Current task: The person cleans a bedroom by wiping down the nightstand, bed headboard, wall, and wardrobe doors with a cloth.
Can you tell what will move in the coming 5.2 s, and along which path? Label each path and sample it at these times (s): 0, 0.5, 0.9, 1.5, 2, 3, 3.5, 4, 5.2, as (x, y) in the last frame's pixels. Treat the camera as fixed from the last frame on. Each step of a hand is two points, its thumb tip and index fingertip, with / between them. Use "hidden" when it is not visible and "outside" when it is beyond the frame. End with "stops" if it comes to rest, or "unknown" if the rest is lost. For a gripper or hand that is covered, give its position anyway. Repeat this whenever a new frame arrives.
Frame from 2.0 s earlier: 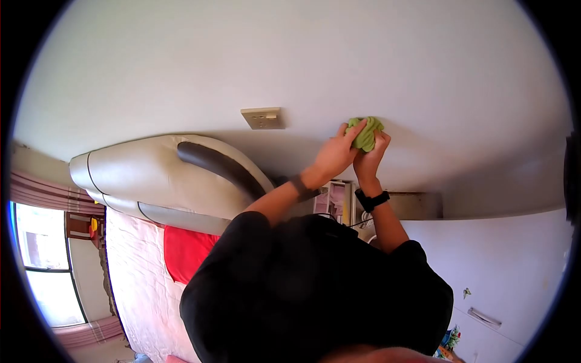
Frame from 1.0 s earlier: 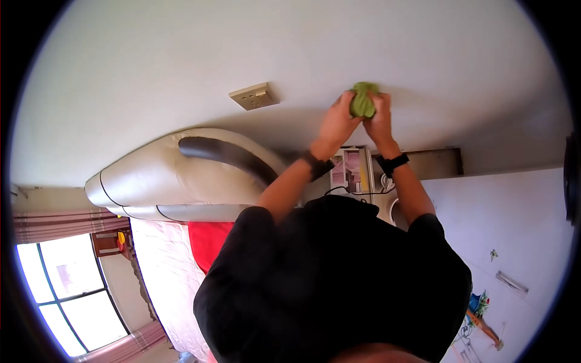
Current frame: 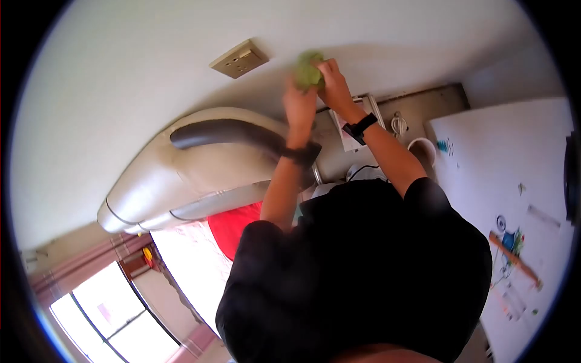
green cleaning cloth: (309, 70) (414, 202) (473, 238) (536, 251) (532, 218) (537, 225) (537, 224) (536, 187) (542, 160)
left hand: (314, 83)/(300, 74) (411, 215)/(416, 179) (466, 245)/(479, 225) (528, 250)/(543, 247) (527, 224)/(537, 214) (532, 229)/(544, 221) (533, 227)/(545, 217) (532, 186)/(543, 180) (541, 159)/(547, 149)
right hand: (314, 82)/(313, 63) (418, 209)/(421, 192) (467, 250)/(484, 239) (525, 263)/(539, 256) (528, 224)/(531, 223) (536, 231)/(536, 230) (537, 228)/(536, 228) (529, 195)/(535, 192) (538, 174)/(544, 170)

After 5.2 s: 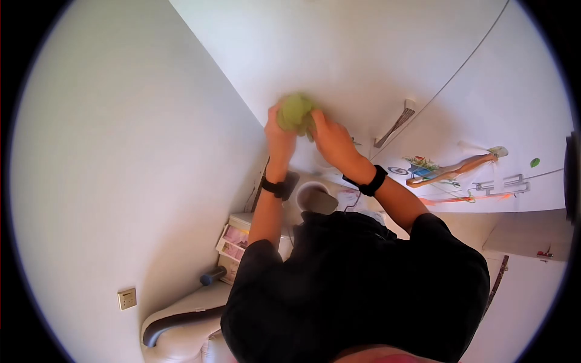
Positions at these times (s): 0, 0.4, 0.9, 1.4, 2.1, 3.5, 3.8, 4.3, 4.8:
green cleaning cloth: (297, 113) (368, 73) (334, 134) (264, 73) (353, 152) (458, 159) (459, 163) (429, 147) (461, 169)
left hand: (297, 114)/(286, 99) (376, 77)/(349, 48) (335, 136)/(326, 126) (266, 71)/(254, 68) (354, 154)/(342, 147) (453, 175)/(461, 141) (450, 178)/(457, 147) (429, 165)/(425, 131) (455, 182)/(463, 156)
right hand: (312, 129)/(312, 113) (360, 107)/(389, 73) (343, 152)/(344, 139) (283, 97)/(283, 82) (361, 168)/(364, 157) (438, 160)/(453, 150) (435, 160)/(448, 154) (411, 152)/(424, 140) (442, 169)/(447, 167)

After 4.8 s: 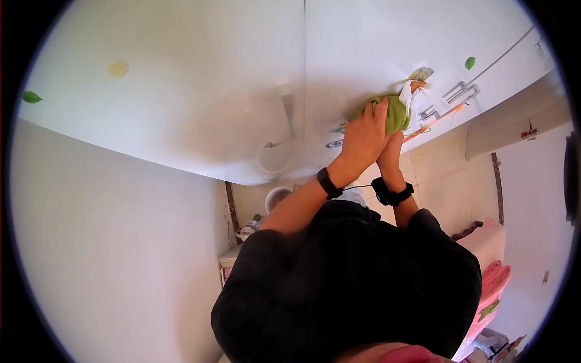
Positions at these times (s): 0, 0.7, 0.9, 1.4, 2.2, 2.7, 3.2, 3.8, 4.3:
green cleaning cloth: (390, 113) (348, 86) (368, 71) (342, 141) (383, 111) (337, 137) (427, 95) (509, 90) (483, 74)
left hand: (390, 130)/(384, 100) (356, 104)/(329, 66) (372, 89)/(345, 46) (339, 154)/(332, 135) (380, 131)/(373, 93) (339, 152)/(328, 126) (438, 105)/(425, 58) (511, 102)/(512, 75) (490, 85)/(479, 57)
right hand: (370, 124)/(375, 118) (330, 105)/(340, 79) (336, 91)/(355, 61) (335, 156)/(338, 145) (361, 118)/(370, 102) (331, 154)/(330, 142) (397, 111)/(411, 78) (494, 94)/(501, 81) (478, 90)/(482, 67)

